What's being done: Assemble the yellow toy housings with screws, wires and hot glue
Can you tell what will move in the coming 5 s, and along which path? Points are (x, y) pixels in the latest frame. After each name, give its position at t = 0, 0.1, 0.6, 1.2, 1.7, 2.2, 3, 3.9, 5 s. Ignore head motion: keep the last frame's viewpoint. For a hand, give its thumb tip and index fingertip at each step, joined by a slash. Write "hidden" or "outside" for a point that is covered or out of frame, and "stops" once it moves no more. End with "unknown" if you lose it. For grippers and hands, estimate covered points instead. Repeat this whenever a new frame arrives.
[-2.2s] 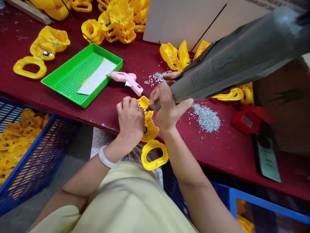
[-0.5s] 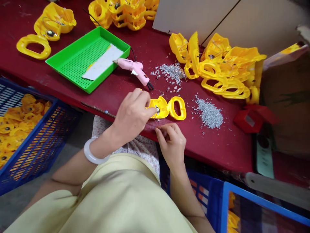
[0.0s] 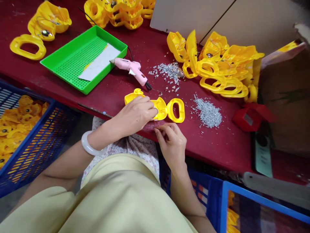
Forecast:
yellow toy housing: (156, 108) (156, 108) (155, 107) (155, 107) (155, 108) (151, 106) (149, 107) (152, 108) (152, 108)
left hand: (152, 115)/(149, 119) (152, 114)/(149, 118) (152, 112)/(150, 115) (151, 112)/(150, 115) (149, 105)/(153, 103) (151, 124)/(146, 123) (149, 119)/(145, 120) (148, 120)/(145, 121) (146, 120)/(149, 114)
right hand: (158, 130)/(157, 130) (159, 128)/(158, 129) (157, 127)/(157, 130) (158, 123)/(157, 127) (153, 129)/(155, 133) (153, 117)/(153, 118) (159, 113)/(161, 116) (165, 108)/(167, 111) (171, 113)/(163, 111)

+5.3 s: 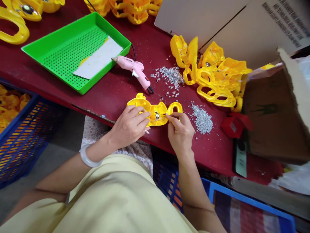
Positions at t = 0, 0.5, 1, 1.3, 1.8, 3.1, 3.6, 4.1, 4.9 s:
yellow toy housing: (155, 113) (156, 114) (157, 115) (163, 110) (134, 124) (130, 120) (99, 116) (88, 111) (60, 108)
pink hot glue gun: (135, 69) (135, 69) (135, 69) (135, 69) (135, 69) (135, 69) (134, 71) (143, 51) (136, 88)
left hand: (148, 126)/(149, 121) (143, 127)/(151, 123) (142, 102)/(143, 95) (142, 109)/(139, 109) (152, 136)/(143, 129) (153, 119)/(153, 122) (121, 111)/(127, 111) (112, 104)/(116, 105) (84, 90)/(88, 94)
right hand: (172, 121)/(164, 117) (169, 122)/(160, 120) (169, 124)/(160, 120) (180, 133)/(180, 123) (164, 129)/(155, 122) (165, 116)/(163, 118) (135, 78)/(141, 81) (138, 70)/(140, 73) (136, 106)/(135, 106)

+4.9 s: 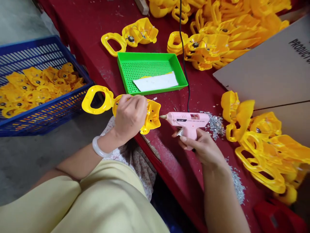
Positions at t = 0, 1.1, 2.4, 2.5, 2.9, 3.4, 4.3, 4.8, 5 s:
yellow toy housing: (122, 108) (121, 108) (133, 117) (132, 118) (135, 118) (141, 123) stops
pink hot glue gun: (188, 122) (189, 125) (181, 90) (181, 90) (181, 93) (184, 96) stops
left hand: (147, 104)/(147, 108) (145, 104)/(147, 107) (155, 120)/(157, 125) (155, 120)/(157, 125) (157, 123)/(160, 126) (165, 133)/(164, 136) (171, 139)/(165, 142) stops
right hand: (179, 137)/(175, 135) (178, 139)/(178, 139) (177, 93)/(172, 103) (180, 93)/(174, 107) (186, 95)/(180, 110) (179, 138)/(177, 135) (175, 147)/(174, 147) stops

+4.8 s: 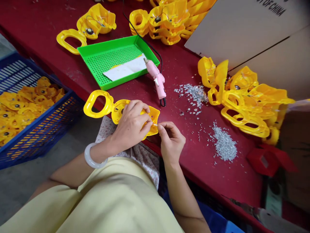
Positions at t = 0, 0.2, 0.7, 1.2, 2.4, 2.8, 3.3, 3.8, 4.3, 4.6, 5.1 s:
yellow toy housing: (122, 112) (121, 112) (122, 112) (121, 112) (122, 112) (121, 111) (124, 111) (123, 117) (122, 118) (65, 17) (89, 17)
left hand: (150, 119)/(148, 125) (150, 119)/(147, 125) (150, 120)/(148, 125) (151, 120)/(150, 123) (149, 127)/(152, 123) (150, 125)/(150, 115) unknown
right hand: (159, 126)/(158, 127) (159, 126)/(159, 127) (158, 125)/(159, 127) (158, 124)/(159, 126) (157, 124)/(155, 116) (159, 121)/(158, 114) (144, 139)/(145, 131) (150, 136)/(150, 134) (155, 141)/(163, 128) (164, 141)/(170, 128) (163, 138)/(161, 131)

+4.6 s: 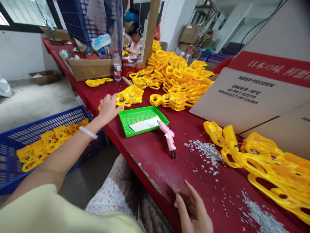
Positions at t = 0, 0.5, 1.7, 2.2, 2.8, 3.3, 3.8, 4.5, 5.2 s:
yellow toy housing: (121, 100) (131, 97) stops
yellow toy housing: hidden hidden (290, 147) (187, 192) (181, 184) (184, 187) (184, 186) (179, 185) (177, 186)
small round speaker with wires: hidden hidden hidden (187, 190) (187, 190) (188, 191) (187, 194) (184, 191) (179, 188)
left hand: (123, 107)/(117, 95) (129, 103)/(123, 96) (172, 167)/(172, 166) (176, 185)/(183, 180) (178, 179)/(177, 181) (187, 198)/(187, 188) (181, 194)/(189, 190) (179, 191)/(185, 186) (177, 193)/(179, 184)
right hand: (179, 198)/(185, 184) (177, 194)/(174, 184) (295, 161)/(290, 164) (224, 220)/(221, 214) (193, 194)/(197, 189) (191, 197)/(191, 193) (193, 199)/(194, 198) (187, 198)/(187, 190) (182, 189)/(179, 187)

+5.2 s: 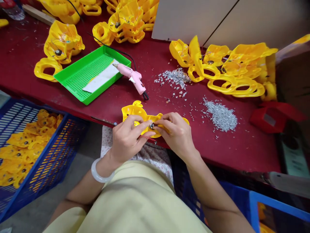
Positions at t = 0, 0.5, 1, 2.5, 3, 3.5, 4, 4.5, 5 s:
grey electric screwdriver: (288, 184) (288, 184) (288, 184) (288, 184) (279, 182) (265, 180) (240, 177) (236, 171) (231, 114)
left hand: (151, 131)/(151, 123) (145, 129)/(144, 130) (147, 129)/(146, 129) (162, 92)/(160, 86) (176, 94)/(177, 95) (185, 146)/(181, 151) (169, 146)/(166, 148) (163, 144)/(163, 141) (152, 126)/(158, 108)

